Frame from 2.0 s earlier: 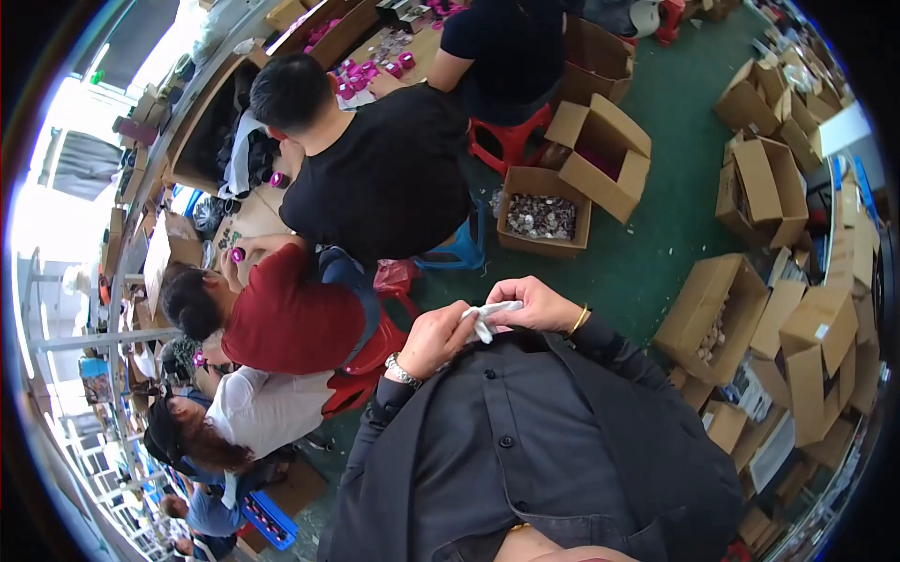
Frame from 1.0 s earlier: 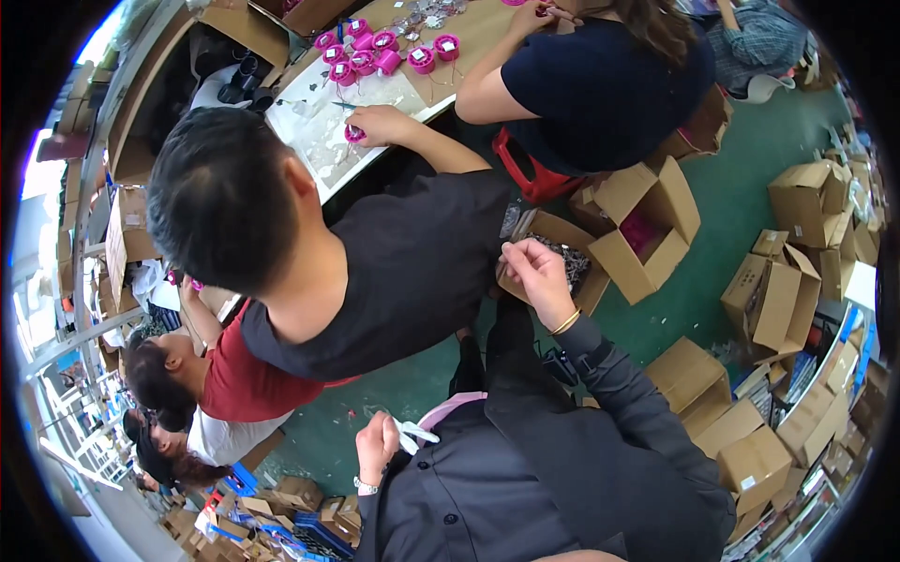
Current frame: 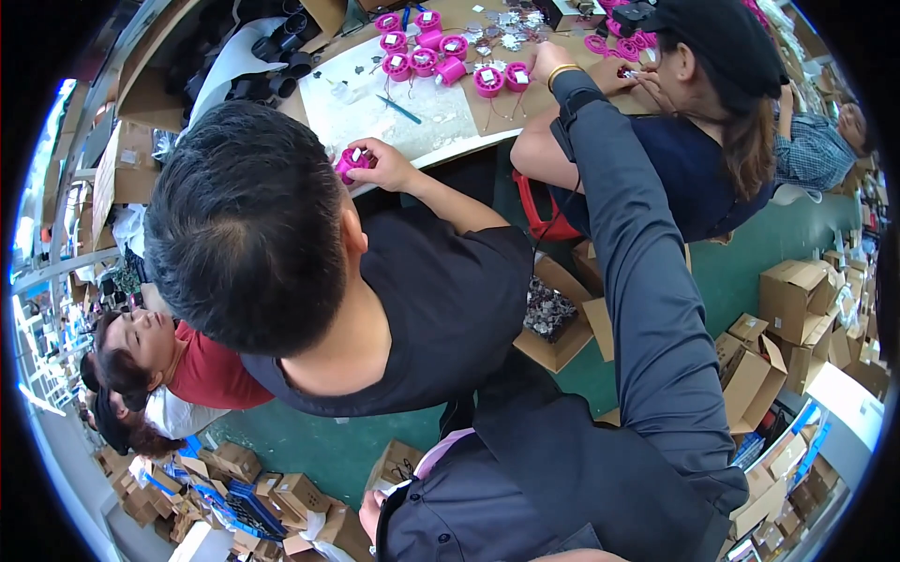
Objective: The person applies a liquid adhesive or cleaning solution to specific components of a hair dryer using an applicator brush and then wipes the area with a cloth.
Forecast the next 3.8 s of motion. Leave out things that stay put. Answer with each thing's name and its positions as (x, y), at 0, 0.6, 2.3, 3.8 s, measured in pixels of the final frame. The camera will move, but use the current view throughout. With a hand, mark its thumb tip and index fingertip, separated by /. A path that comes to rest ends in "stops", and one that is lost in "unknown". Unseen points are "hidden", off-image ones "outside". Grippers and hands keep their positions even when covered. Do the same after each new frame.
right hand: (529, 68)/(530, 64) (523, 75)/(521, 68) (498, 72)/(503, 67) (484, 73)/(482, 73)

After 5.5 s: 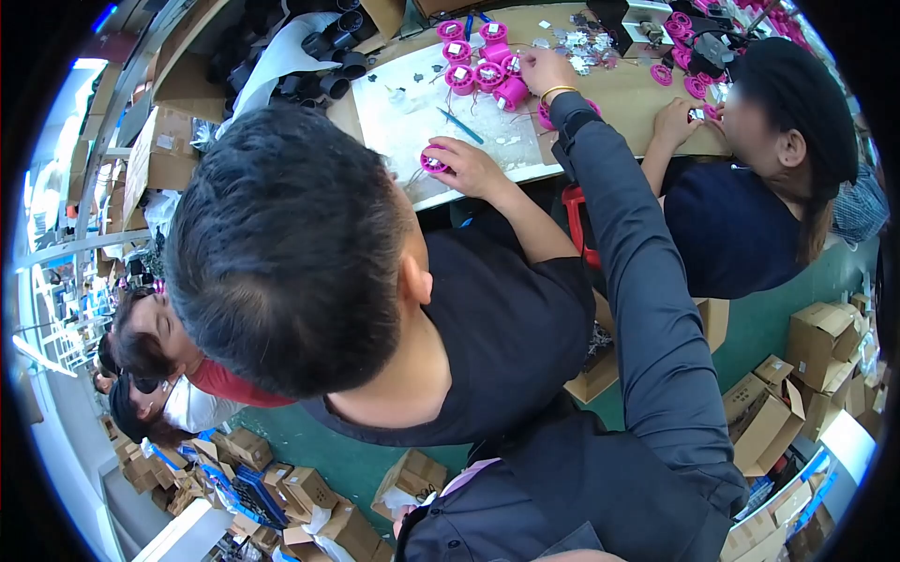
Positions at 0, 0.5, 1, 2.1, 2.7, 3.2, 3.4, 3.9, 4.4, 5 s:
white cloth: hidden hidden (422, 500) (421, 494) (417, 489) (418, 490) (419, 488) (418, 489) (418, 490) (412, 474)
pink round housing with wires: (512, 93) (500, 97) (498, 98) (500, 110) stops
right hand: (512, 65)/(518, 63) (504, 87)/(507, 82) (494, 99)/(506, 94) (508, 124)/(502, 111) (547, 118)/(552, 109) (552, 107)/(551, 100) (549, 108)/(550, 104) (552, 108)/(541, 99) (553, 105)/(544, 93) (567, 175)/(573, 161)

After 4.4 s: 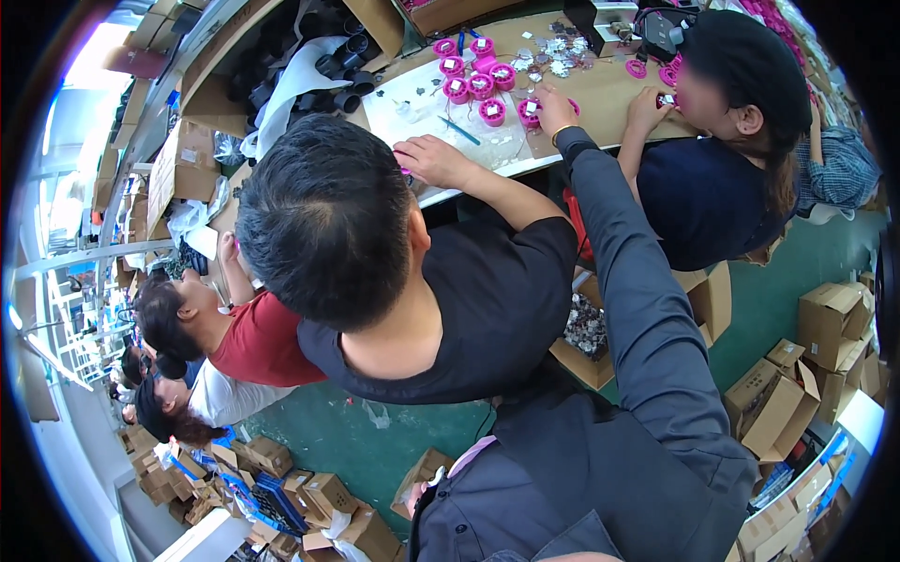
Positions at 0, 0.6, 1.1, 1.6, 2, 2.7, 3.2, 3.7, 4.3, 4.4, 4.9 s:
white cloth: (435, 478) (428, 461) (431, 473) (431, 479) (430, 474) (433, 479) (378, 477) (355, 523) (346, 546) (341, 539) (292, 496)
pink round housing with wires: (570, 110) (570, 110) (528, 143) (540, 128) (542, 132) (542, 132) (542, 132) (542, 132) hidden hidden hidden
left hand: (419, 488)/(420, 493) (420, 496)/(425, 500) (417, 496)/(424, 499) (416, 488)/(423, 493) (416, 477)/(422, 484) (419, 483)/(419, 486) (373, 488)/(363, 474) (359, 539)/(347, 526) (347, 552)/(331, 535) (343, 548)/(329, 529) (286, 508)/(278, 485)
right hand: (542, 107)/(533, 96) (559, 168)/(563, 155) (518, 151)/(531, 132) (550, 125)/(553, 126) (557, 154)/(562, 151) (558, 167)/(555, 161) (399, 492)/(390, 489) (361, 530)/(359, 528) (344, 550)/(340, 547) (341, 545)/(337, 542) (295, 502)/(292, 498)

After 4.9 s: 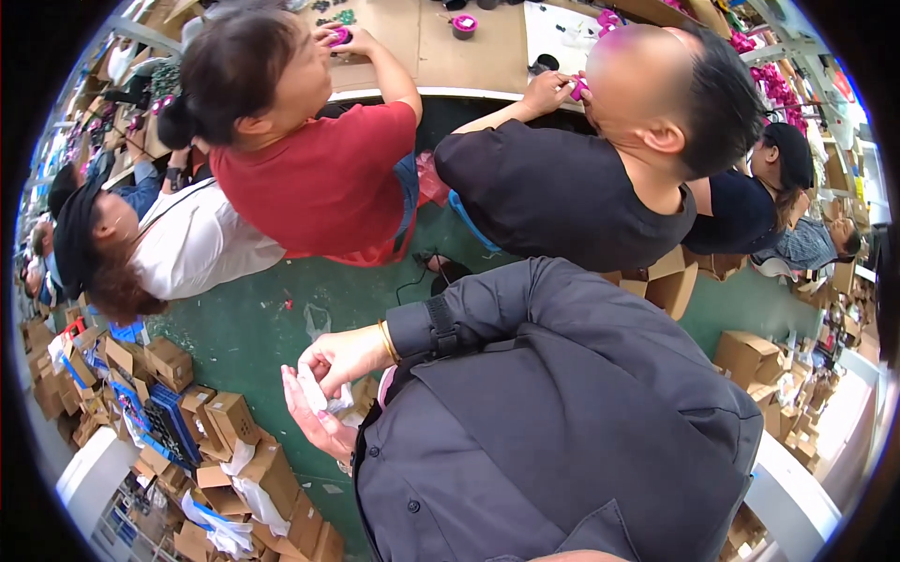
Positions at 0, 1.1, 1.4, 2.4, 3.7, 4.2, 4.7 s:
white cloth: (318, 392) (336, 360) (333, 350) (451, 358) (502, 343) (505, 352) (499, 359)
pink round housing with wires: hidden hidden hidden hidden (649, 93) (629, 99) (634, 101)
left hand: (321, 412)/(293, 372) (316, 360)/(310, 327) (322, 351)/(324, 316) (450, 362)/(447, 319) (504, 343)/(494, 334) (506, 350)/(497, 342) (501, 358)/(491, 351)
right hand: (318, 403)/(308, 398) (321, 368)/(318, 371) (321, 360)/(315, 360) (453, 371)/(441, 361) (639, 94)/(646, 82) (621, 93)/(633, 92) (636, 113)/(629, 103)

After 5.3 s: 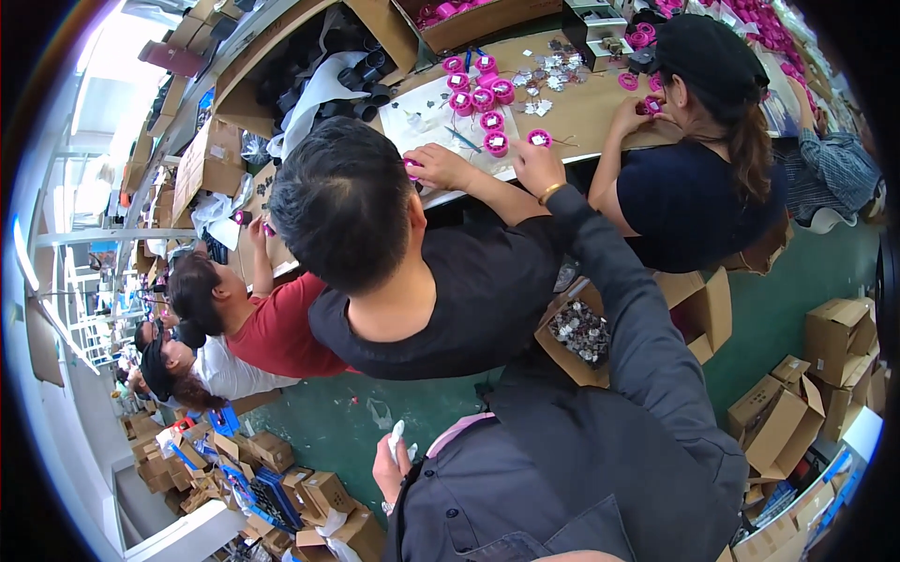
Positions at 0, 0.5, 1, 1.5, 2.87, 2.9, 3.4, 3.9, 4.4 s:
white cloth: (399, 443) (396, 426) (388, 432) (400, 433) (389, 470) (392, 466) (400, 451) (355, 473) (327, 512)
left hand: (399, 441)/(392, 434) (389, 426)/(384, 410) (388, 449)/(362, 410) (409, 446)/(385, 412) (388, 467)/(384, 459) (390, 465)/(386, 457) (400, 454)/(392, 447) (349, 476)/(342, 459) (328, 522)/(312, 508)
right hand: (520, 158)/(512, 144) (468, 344)/(455, 337) (385, 445)/(376, 443) (398, 440)/(389, 440) (488, 145)/(490, 132) (491, 147)/(492, 132) (494, 131)/(491, 119) (367, 466)/(362, 464) (330, 512)/(329, 511)

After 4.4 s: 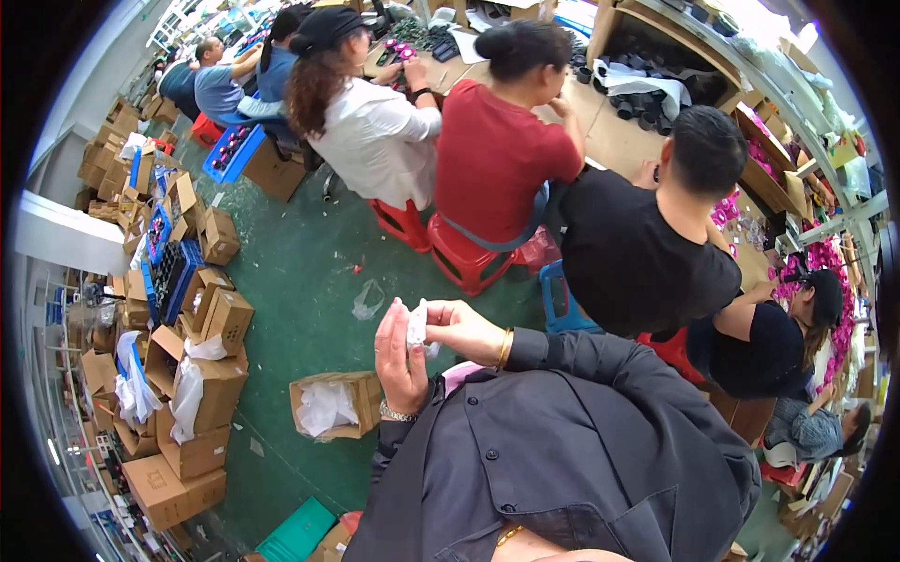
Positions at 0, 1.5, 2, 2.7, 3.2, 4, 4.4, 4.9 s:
white cloth: (418, 327) (171, 232) (155, 214) (150, 193) (160, 199) (167, 191) stops
left hand: (414, 342)/(403, 307) (166, 232)/(165, 228) (150, 220)/(152, 222) (147, 194)/(149, 195) (160, 197)/(162, 194) (171, 190)/(172, 190) stops
right hand: (415, 331)/(408, 330) (171, 237)/(171, 243) (150, 210)/(150, 217) (165, 179)/(167, 182) (237, 153)/(245, 147) (240, 153)/(247, 144) (238, 152)/(245, 144) (229, 147)/(235, 138)

